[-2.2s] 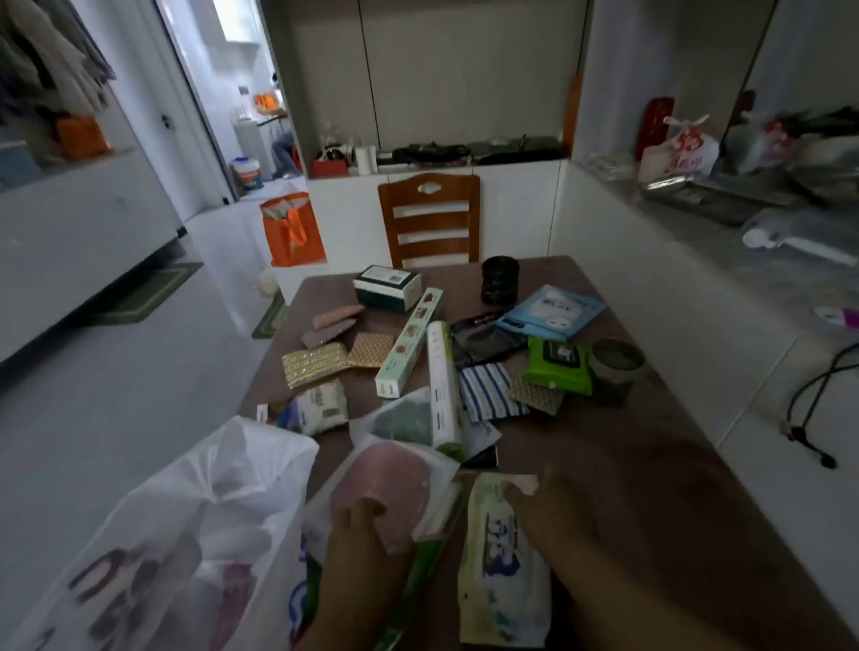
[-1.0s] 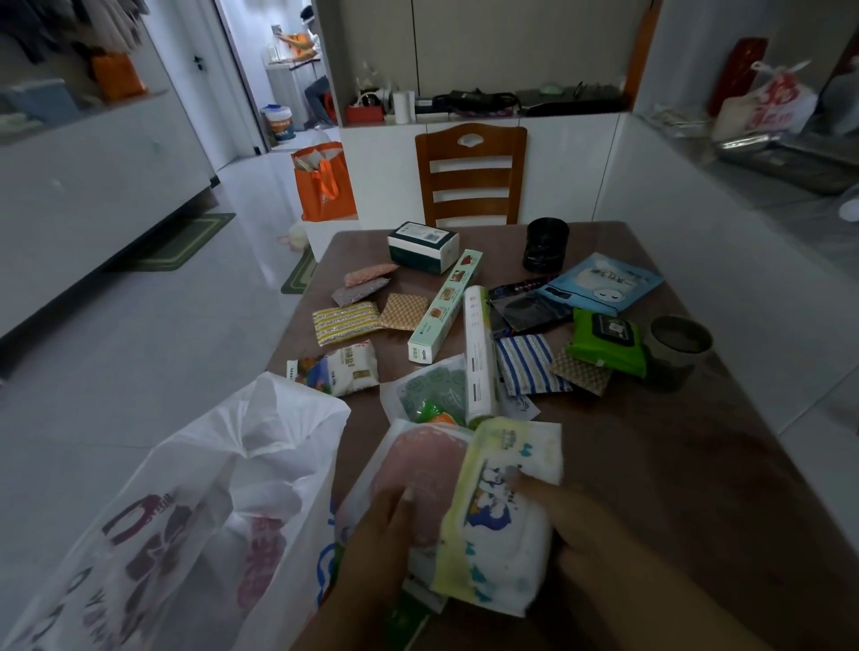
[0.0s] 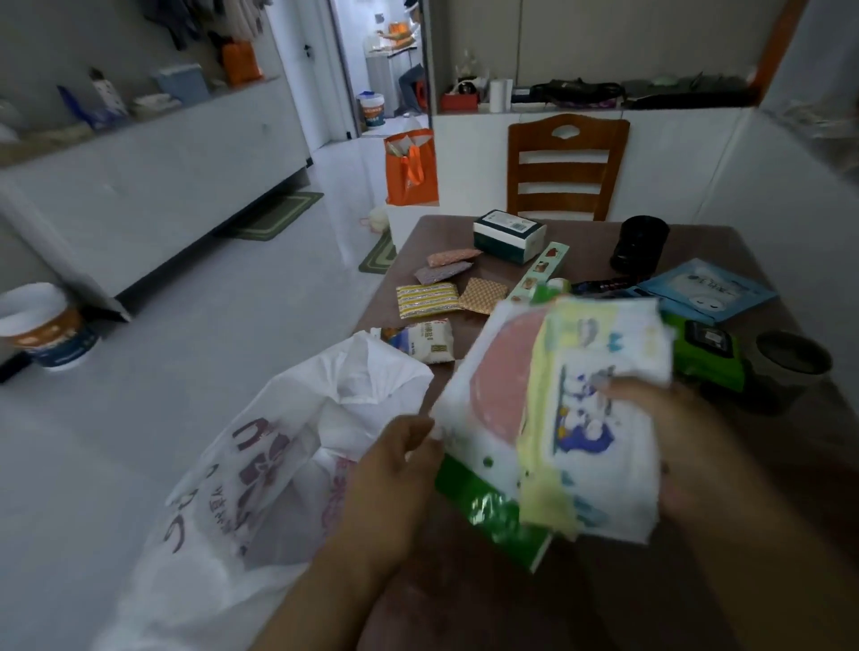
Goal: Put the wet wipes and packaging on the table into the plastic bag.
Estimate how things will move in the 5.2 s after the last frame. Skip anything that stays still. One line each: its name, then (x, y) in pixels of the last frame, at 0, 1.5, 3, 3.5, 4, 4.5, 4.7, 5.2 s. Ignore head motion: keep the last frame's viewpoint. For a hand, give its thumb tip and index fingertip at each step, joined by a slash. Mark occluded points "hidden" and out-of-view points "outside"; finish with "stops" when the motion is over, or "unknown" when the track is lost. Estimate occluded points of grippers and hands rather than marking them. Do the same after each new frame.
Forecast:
white plastic shopping bag: (275, 490) (304, 501) (342, 389) stops
yellow and white wet wipes pack: (595, 416) (351, 460) stops
pink pad in white and green packaging: (499, 396) (288, 463) stops
green flower-shaped pad packet: (512, 379) (512, 379) (492, 335) (529, 294) (576, 347) (654, 398) (644, 402) (645, 428)
colorful white salt packet: (419, 342) (419, 342) (425, 344) (436, 314) (538, 319) (662, 391) (653, 393) (650, 420)
white and green cling film roll: (550, 289) (550, 289) (550, 289) (550, 289) (547, 301) (545, 309) (516, 317) (516, 317)
black eye mask packet: (568, 420) (568, 420) (568, 420) (568, 420) (568, 420) (545, 398) stops
left hand: (436, 425)/(446, 422) (295, 332)/(306, 374) (429, 353)/(416, 334) (453, 289)/(440, 299) (536, 281)/(540, 299) (543, 366)/(537, 378) (546, 365)/(537, 359) (544, 394)/(536, 356)
right hand: (581, 386)/(579, 373) (402, 433)/(405, 450) (507, 308)/(516, 305) (562, 259)/(554, 261) (605, 289)/(575, 298) (672, 358)/(668, 358) (664, 360)/(658, 360) (658, 390)/(652, 388)

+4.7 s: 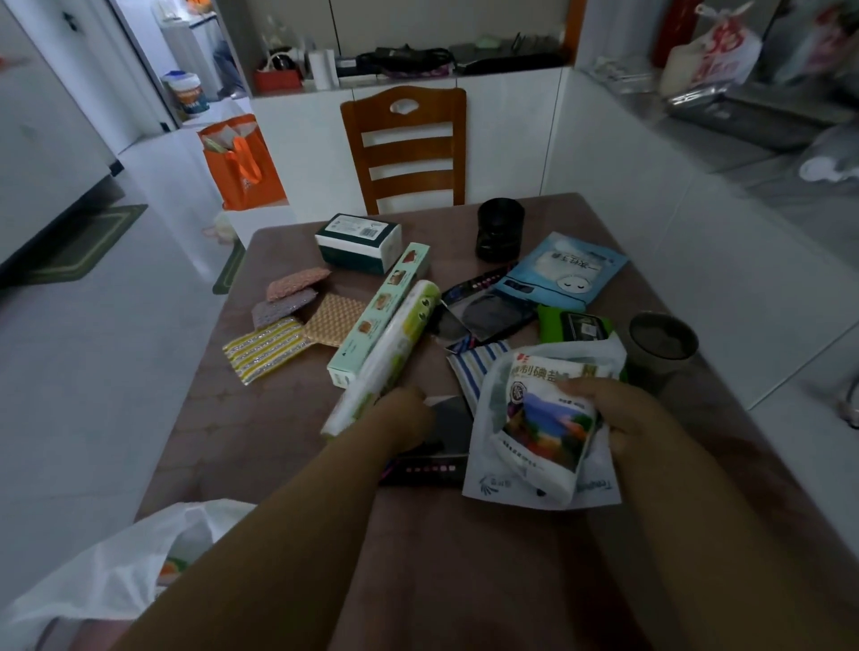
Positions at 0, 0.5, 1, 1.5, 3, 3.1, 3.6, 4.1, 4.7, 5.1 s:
white plastic shopping bag: (121, 570) (121, 570) (121, 570) (121, 570) (121, 570) (121, 570) outside outside outside outside
green flower-shaped pad packet: (541, 436) (548, 466) (555, 483) (533, 483) (497, 485) (473, 478) outside outside outside outside
colorful white salt packet: (548, 423) (551, 455) (571, 470) (565, 475) (544, 474) (525, 469) outside outside outside outside
black eye mask packet: (436, 446) (441, 445) (433, 435) hidden hidden hidden hidden hidden outside outside
blue striped sponge: (478, 368) (478, 368) (478, 368) (505, 344) hidden hidden hidden hidden hidden hidden
left hand: (430, 410)/(419, 400) (435, 444)/(417, 396) (439, 409)/(427, 387) (429, 364)/(497, 403) (429, 397)/(474, 419) (376, 393)/(441, 429) outside outside outside outside/(30, 617)
right hand: (550, 386)/(545, 381) (552, 421)/(545, 416) (580, 428)/(561, 421) (573, 429)/(557, 422) (557, 426)/(520, 425) (541, 415)/(517, 409) (232, 554)/(209, 600) outside (257, 604)/(298, 577) (348, 508)/(355, 503)

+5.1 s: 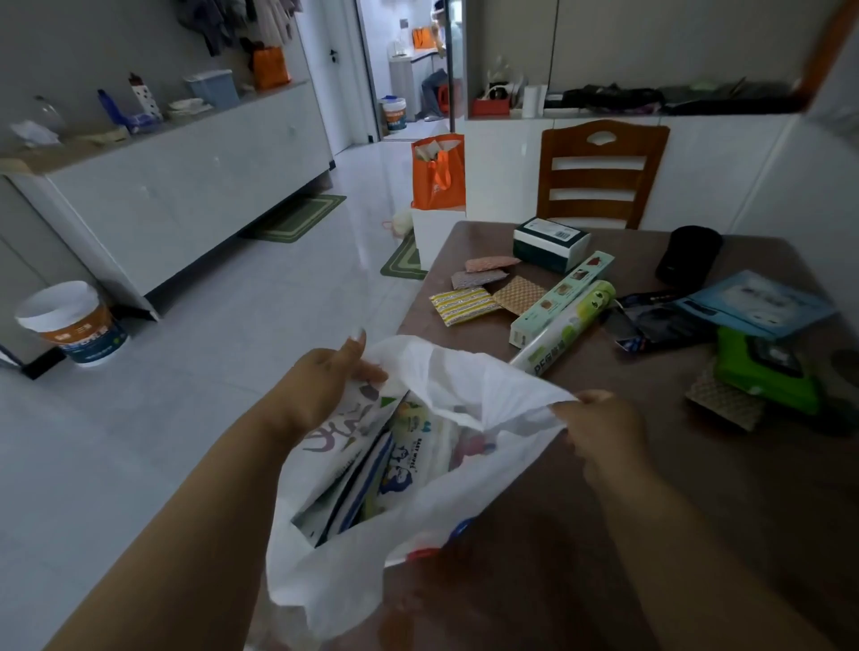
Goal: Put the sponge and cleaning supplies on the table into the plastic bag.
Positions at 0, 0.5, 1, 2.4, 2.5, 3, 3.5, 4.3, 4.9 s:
white plastic shopping bag: (403, 470) (489, 477) (494, 461) (466, 421) stops
yellow striped sponge: (464, 305) (464, 305) (464, 305) (458, 301) (471, 288) (459, 270) (458, 280) (472, 238) (541, 357)
golden orange sponge: (519, 295) (519, 295) (519, 295) (505, 272) (500, 281) (478, 259) (472, 264) (494, 232) (555, 344)
pink sponge: (491, 263) (491, 263) (491, 263) (491, 263) (491, 263) (504, 265) (499, 317) (532, 247) (594, 361)
silver gray sponge: (478, 278) (478, 278) (478, 278) (478, 278) (478, 278) (478, 278) (478, 278) (541, 198) hidden
left hand: (359, 327)/(391, 378) (492, 349)/(494, 351) (576, 352)/(546, 380) (456, 299)/(450, 307) (471, 280)/(473, 296) (468, 255)/(461, 271) (461, 262)/(462, 274) (479, 233)/(481, 247) (503, 260)/(510, 307)
right hand: (553, 401)/(562, 397) (564, 404)/(585, 345) (520, 361)/(531, 364) (510, 257)/(514, 265) (503, 271)/(505, 278) (510, 243)/(511, 252) (487, 279)/(492, 283) (544, 196)/(547, 232) (608, 317)/(573, 329)

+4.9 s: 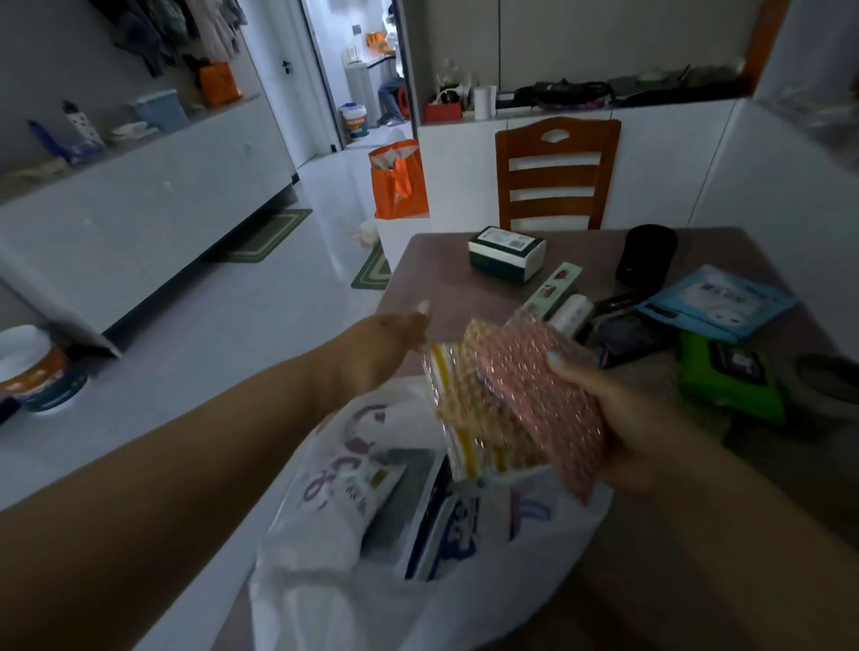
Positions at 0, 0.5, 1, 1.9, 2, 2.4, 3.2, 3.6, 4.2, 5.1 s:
white plastic shopping bag: (416, 537) (405, 537) (378, 417) stops
yellow striped sponge: (463, 423) (359, 552) (372, 544) stops
pink sponge: (544, 396) (386, 474) (374, 450) stops
bright green wipes pack: (732, 376) (732, 376) (732, 376) (640, 374) (612, 374) (571, 379) (582, 415) (567, 411) (570, 404) hidden
beige brown sponge: (694, 413) (694, 413) (694, 413) (694, 413) (694, 413) (675, 399) (618, 355) (600, 353) (606, 341) hidden
pair of black eye mask packets: (628, 332) (628, 332) (628, 332) (628, 332) (628, 332) (628, 332) (613, 326) (634, 334) (749, 296) (614, 368)
left hand: (427, 299)/(440, 352) (370, 333)/(385, 388) (586, 312)/(577, 333) (659, 331)/(652, 359) (651, 342)/(647, 354) (612, 350)/(608, 357) (614, 348)/(602, 353) (592, 344)/(587, 349) (596, 327)/(588, 335) (612, 347)/(617, 346)
right hand: (540, 363)/(509, 374) (378, 434)/(387, 436) (669, 383)/(669, 405) (696, 379)/(690, 371) (699, 387)/(686, 387) (687, 407)/(700, 412) (644, 330)/(638, 341) (629, 330)/(640, 339) (815, 255)/(799, 259) (694, 325)/(669, 336)

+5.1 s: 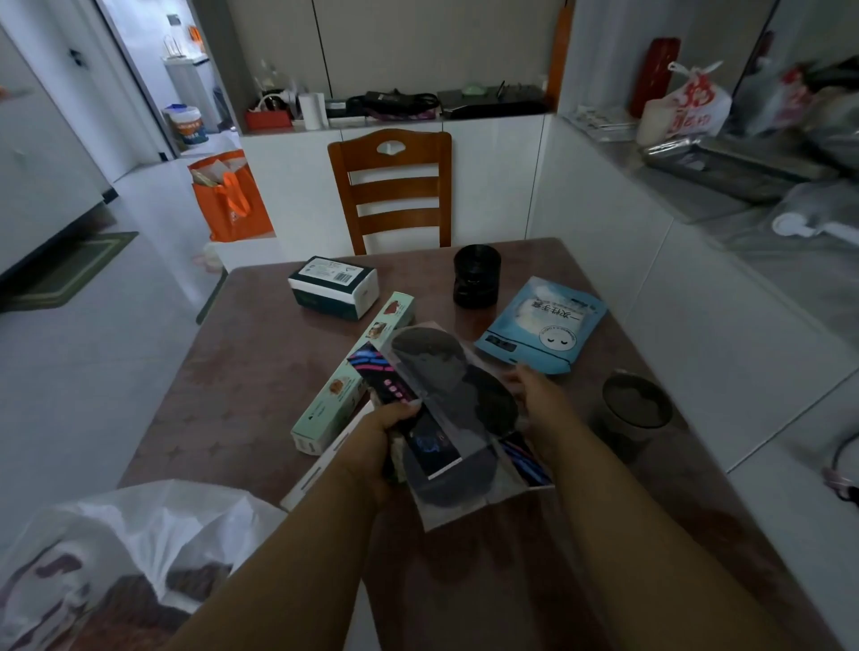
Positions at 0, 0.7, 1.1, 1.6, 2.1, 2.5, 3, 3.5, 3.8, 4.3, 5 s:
white plastic shopping bag: (141, 564) (141, 564) (141, 564) (141, 564) (141, 564) (141, 564) (141, 564) (141, 564) outside outside outside
pair of black eye mask packets: (450, 416) (422, 408) (417, 414) (404, 392) (383, 351) (376, 347) (28, 571) outside (67, 593) (28, 588) (238, 515)
blue disposable gloves packet: (542, 325) (519, 392) (506, 382) (500, 366) (467, 445) (452, 443) (299, 629) outside (279, 590) (233, 575) (436, 533)
left hand: (428, 414)/(438, 405) (391, 407)/(401, 390) (391, 412)/(395, 399) (409, 408)/(419, 405) (420, 397)/(442, 404) (422, 420)/(426, 420) outside outside unknown
right hand: (515, 363)/(495, 375) (508, 483)/(504, 498) (509, 388)/(518, 392) (521, 327)/(516, 343) (461, 430)/(465, 424) (449, 448)/(418, 442) outside outside outside outside (228, 418)/(271, 387)

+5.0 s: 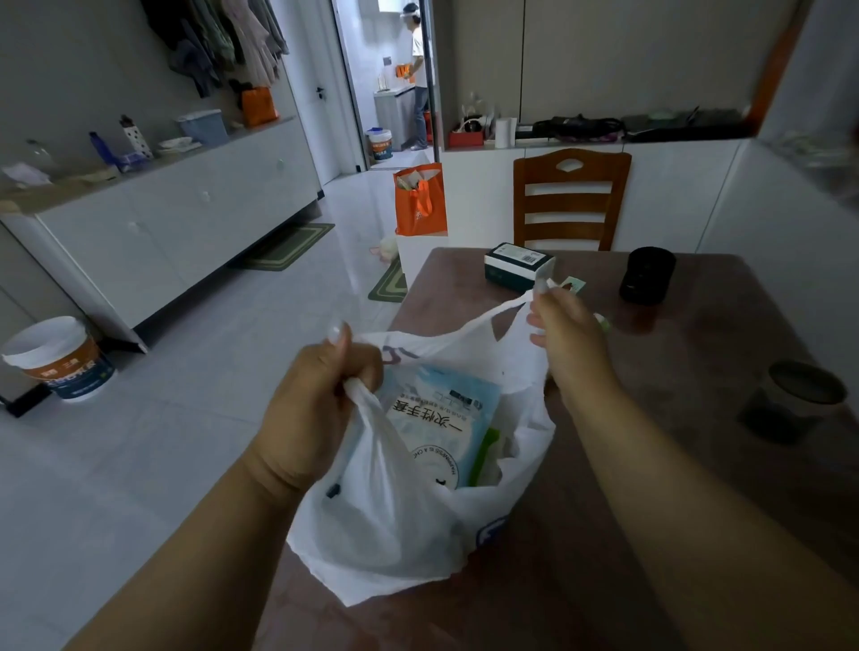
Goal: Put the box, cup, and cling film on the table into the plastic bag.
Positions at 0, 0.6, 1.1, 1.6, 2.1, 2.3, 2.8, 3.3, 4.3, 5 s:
white plastic shopping bag: (423, 463) (474, 406) (548, 449) (555, 468) (593, 430) (593, 430) (593, 430) (593, 430) (593, 430) (536, 485)
pair of black eye mask packets: (472, 372) (566, 368) (566, 368) (566, 368) (566, 368) (566, 368) (566, 368) (566, 368) (566, 368) hidden
dark green and white box: (519, 267) (519, 267) (519, 267) (519, 267) (519, 267) (519, 267) (510, 270) (499, 283) (564, 262) (562, 427)
black cup-shaped roll: (647, 275) (647, 275) (647, 275) (647, 275) (647, 275) (647, 275) (643, 278) (622, 256) (670, 204) (627, 404)
left hand: (354, 314)/(361, 405) (367, 141)/(404, 233) (518, 265)/(512, 332) (569, 353)/(571, 389) (552, 217)/(550, 231) (547, 246)/(530, 249) (565, 267)/(548, 241) (522, 263)/(492, 268) (543, 225)/(586, 233) (600, 334)/(556, 386)
right hand: (540, 275)/(537, 282) (581, 238)/(647, 182) (655, 331)/(663, 297) (645, 345)/(633, 337) (640, 220)/(644, 225) (640, 246)/(651, 250) (619, 267)/(643, 241) (616, 242)/(641, 224) (715, 149)/(611, 192) (666, 368)/(611, 373)

